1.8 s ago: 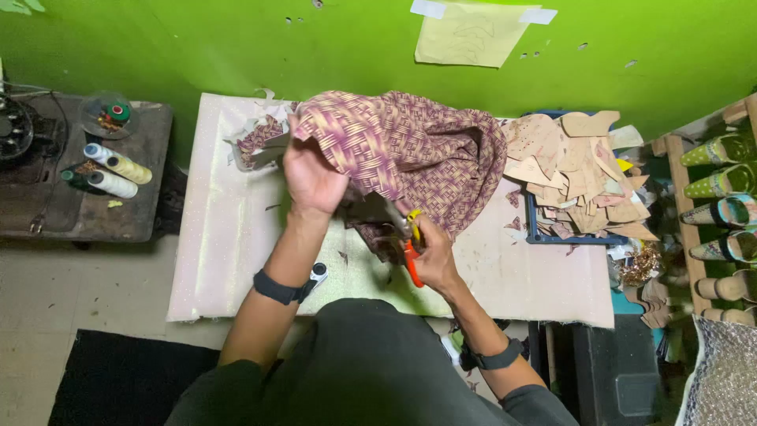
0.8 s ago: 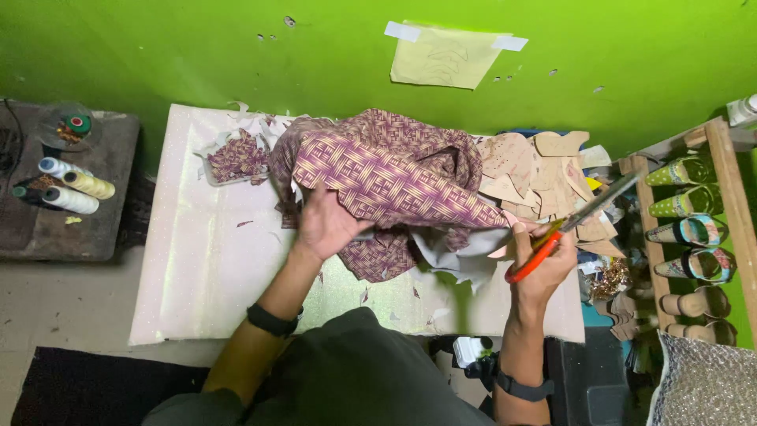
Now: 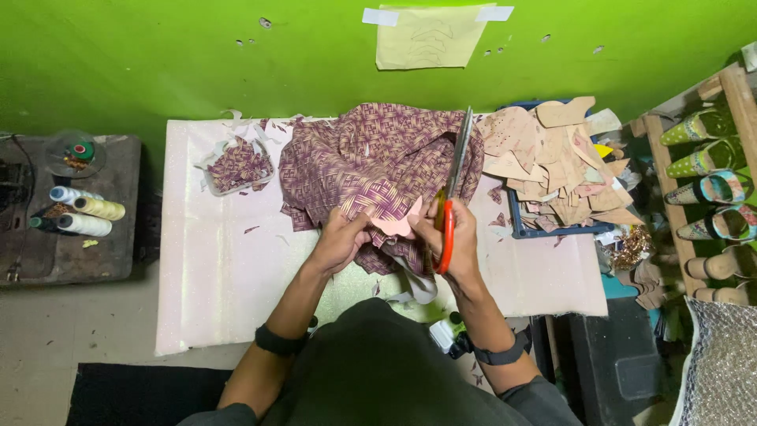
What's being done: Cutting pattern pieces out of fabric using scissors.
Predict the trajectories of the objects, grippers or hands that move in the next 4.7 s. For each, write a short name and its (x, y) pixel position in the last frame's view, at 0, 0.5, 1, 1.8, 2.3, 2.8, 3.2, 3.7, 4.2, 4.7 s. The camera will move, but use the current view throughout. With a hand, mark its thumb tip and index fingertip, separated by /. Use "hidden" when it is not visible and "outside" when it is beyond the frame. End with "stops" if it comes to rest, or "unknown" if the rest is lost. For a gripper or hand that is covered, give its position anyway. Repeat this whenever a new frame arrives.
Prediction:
scissors with orange and yellow handles: (450, 196) (432, 200) (412, 210) (438, 194) (418, 196) (480, 186) (459, 191) (465, 196) (465, 198) (459, 199)
pink pattern template: (397, 221) (388, 213) (381, 206) (380, 202) (382, 184) (375, 197) (378, 212) (378, 215) (378, 219) (372, 220)
left hand: (370, 209)/(382, 202) (367, 205)/(381, 199) (366, 198)/(371, 186) (369, 196)/(375, 179) (368, 178)/(370, 159) (364, 195)/(366, 187) (375, 209)/(379, 198) (369, 208)/(373, 197) (362, 207)/(370, 201) (369, 216)/(367, 196)
right hand: (413, 219)/(430, 214) (397, 212)/(412, 214) (389, 226)/(401, 232) (416, 206)/(416, 204) (420, 206)/(395, 220) (424, 192)/(445, 187) (399, 204)/(427, 188) (400, 209)/(430, 191) (401, 211)/(434, 193) (396, 216)/(428, 203)

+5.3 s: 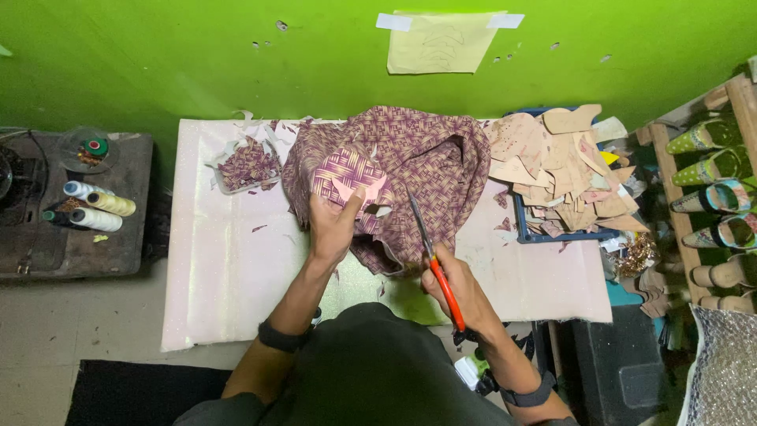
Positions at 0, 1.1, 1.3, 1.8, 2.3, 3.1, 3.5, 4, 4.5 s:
scissors with orange and yellow handles: (431, 254) (392, 254) (392, 257) (391, 261) (391, 260) (389, 260) (390, 259) (389, 260) (386, 264)
pink pattern template: (358, 191) (374, 218) (374, 219) (373, 223) (373, 223) (372, 227) stops
left hand: (363, 190)/(361, 176) (377, 219)/(375, 214) (376, 222)/(372, 215) (377, 225)/(369, 216) (378, 225)/(371, 218) (374, 229)/(363, 218) (378, 229)/(370, 219) (376, 230)/(367, 217) (373, 230)/(359, 216)
right hand: (421, 270)/(428, 270) (400, 265)/(377, 283) (402, 266)/(378, 287) (406, 271)/(379, 295) (408, 269)/(378, 294) (405, 274)/(371, 292) (407, 273)/(377, 293) (407, 276)/(373, 291) (401, 284)/(370, 287)

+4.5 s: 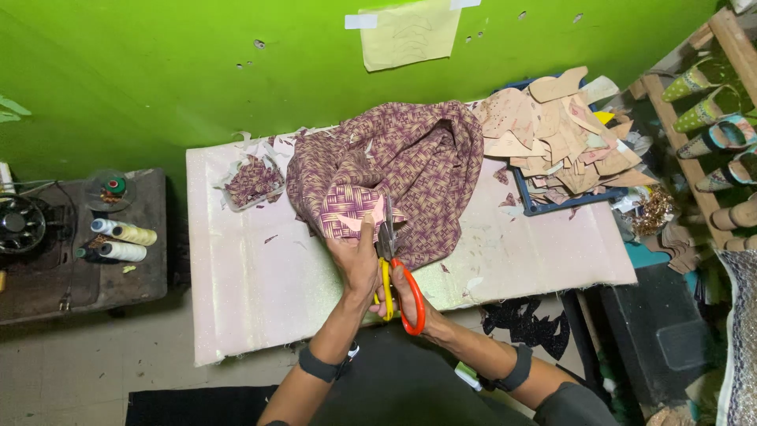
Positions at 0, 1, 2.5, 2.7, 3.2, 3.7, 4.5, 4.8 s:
scissors with orange and yellow handles: (387, 251) (382, 252) (412, 246) (416, 245) (427, 236) (442, 230) stops
purple patterned fabric: (389, 176) (388, 178) (393, 174) (395, 174) (406, 167) stops
pink pattern template: (363, 218) (356, 217) (345, 211) (347, 210) (360, 212) (370, 210) (380, 213) (380, 214)
left hand: (368, 218)/(353, 207) (360, 216)/(342, 204) (354, 213)/(346, 189) (358, 214)/(349, 186) (369, 217)/(360, 185) (377, 219)/(375, 184) (388, 224)/(392, 193) (389, 225)/(392, 191)
right hand: (403, 268)/(375, 276) (401, 270)/(378, 288) (445, 260)/(418, 283) (450, 255)/(426, 281) (467, 245)/(440, 268) (480, 250)/(467, 247) (500, 242)/(465, 239) (493, 250)/(471, 231)

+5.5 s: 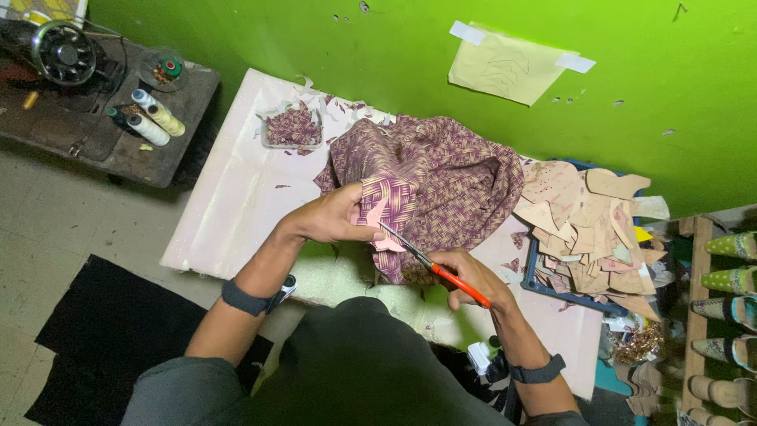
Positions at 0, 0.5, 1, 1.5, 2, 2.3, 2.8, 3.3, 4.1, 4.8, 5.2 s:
scissors with orange and yellow handles: (427, 262) (422, 262) (417, 255) (419, 252) (422, 251) (425, 254) (427, 260) (438, 270) (433, 275) (418, 212) (390, 194)
purple patterned fabric: (422, 191) (422, 188) (422, 185) (422, 184) (422, 185) (422, 187) (421, 188) (424, 195) (422, 195) (407, 198) (407, 198)
pink pattern template: (378, 222) (388, 227) (396, 227) (408, 225) (411, 226) (402, 229) (388, 240) (374, 253) (369, 272) (338, 217) (315, 200)
left hand: (381, 238)/(399, 204) (389, 237)/(401, 195) (398, 235)/(408, 189) (410, 233)/(411, 192) (412, 234)/(417, 192) (399, 239)/(412, 198) (388, 251)/(411, 218) (368, 266)/(378, 236) (362, 285)/(393, 273) (343, 223)/(285, 149) (312, 209)/(271, 131)
right hand: (456, 311)/(443, 275) (449, 307)/(430, 280) (442, 299)/(425, 279) (441, 290)/(412, 276) (445, 287)/(416, 281) (452, 292)/(421, 283) (467, 298)/(434, 291) (487, 312)/(454, 291) (439, 299)/(444, 294) (377, 240)/(390, 230) (336, 203)/(360, 206)

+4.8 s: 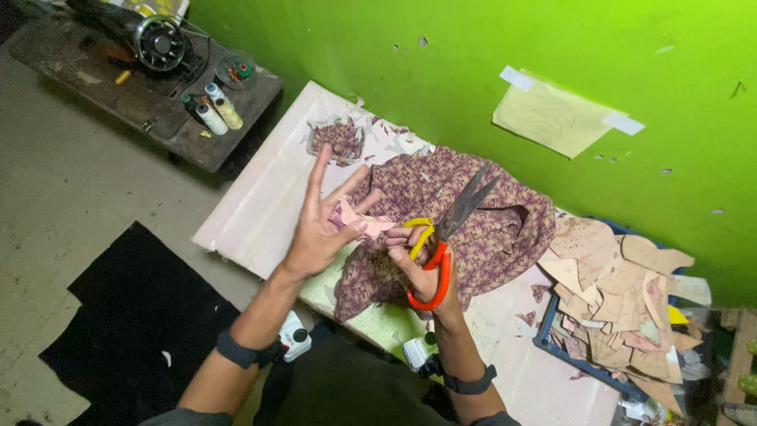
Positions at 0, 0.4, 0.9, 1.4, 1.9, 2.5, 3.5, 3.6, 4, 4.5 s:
scissors with orange and yellow handles: (441, 233) (417, 209) (393, 208) (394, 204) (397, 199) (398, 206) (339, 249) stops
pink pattern template: (364, 222) (346, 202) (331, 191) (329, 180) (332, 168) (343, 172) (313, 167) (315, 170) stops
left hand: (367, 228)/(329, 151) (342, 209)/(320, 133) (314, 179)/(324, 173) (313, 168)/(322, 161) (324, 168)/(328, 146) (330, 179)/(328, 158) (304, 181)/(317, 162) (305, 185)/(319, 165) stops
right hand: (396, 252)/(410, 245) (365, 209)/(386, 216) (348, 199)/(365, 207) (348, 190)/(365, 200) (354, 186)/(368, 195) (355, 194)/(369, 201) (311, 274)/(338, 265) (314, 275)/(340, 270) (318, 271)/(351, 272) (310, 281)/(351, 275)

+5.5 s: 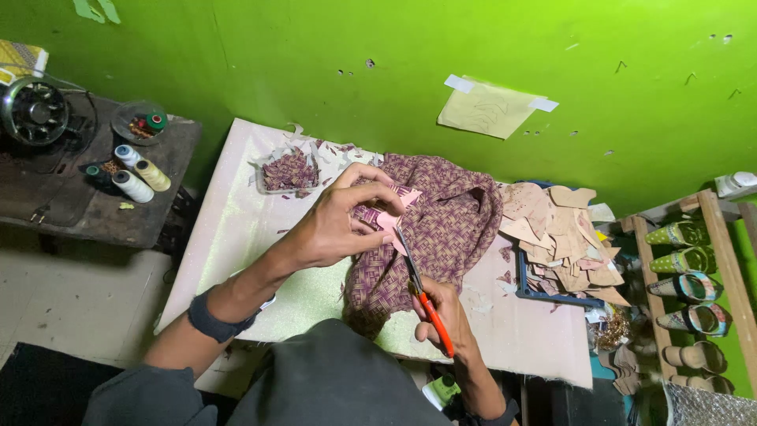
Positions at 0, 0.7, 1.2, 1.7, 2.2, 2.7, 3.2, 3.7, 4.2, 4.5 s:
scissors with orange and yellow handles: (418, 284) (417, 282) (417, 282) (415, 279) (453, 247) (452, 243) (466, 245) (470, 250) (475, 249) (478, 250)
pink pattern template: (393, 221) (397, 229) (397, 227) (393, 217) (396, 225) (392, 224) (393, 229) (394, 236) (394, 238) (399, 233)
left hand: (388, 236)/(401, 212) (392, 244)/(408, 217) (394, 242)/(408, 211) (382, 218)/(374, 174) (388, 229)/(386, 184) (385, 222)/(372, 183) (386, 224)/(387, 211) (391, 230)/(400, 221) (392, 238)/(400, 224) (397, 243)/(399, 227)
right hand: (419, 338)/(418, 304) (412, 328)/(420, 304) (406, 323)/(422, 303) (402, 324)/(425, 299) (407, 252)/(422, 241) (405, 248)/(422, 237) (414, 248)/(436, 246) (421, 251)/(440, 250) (425, 247)/(443, 248) (425, 246)/(445, 248)

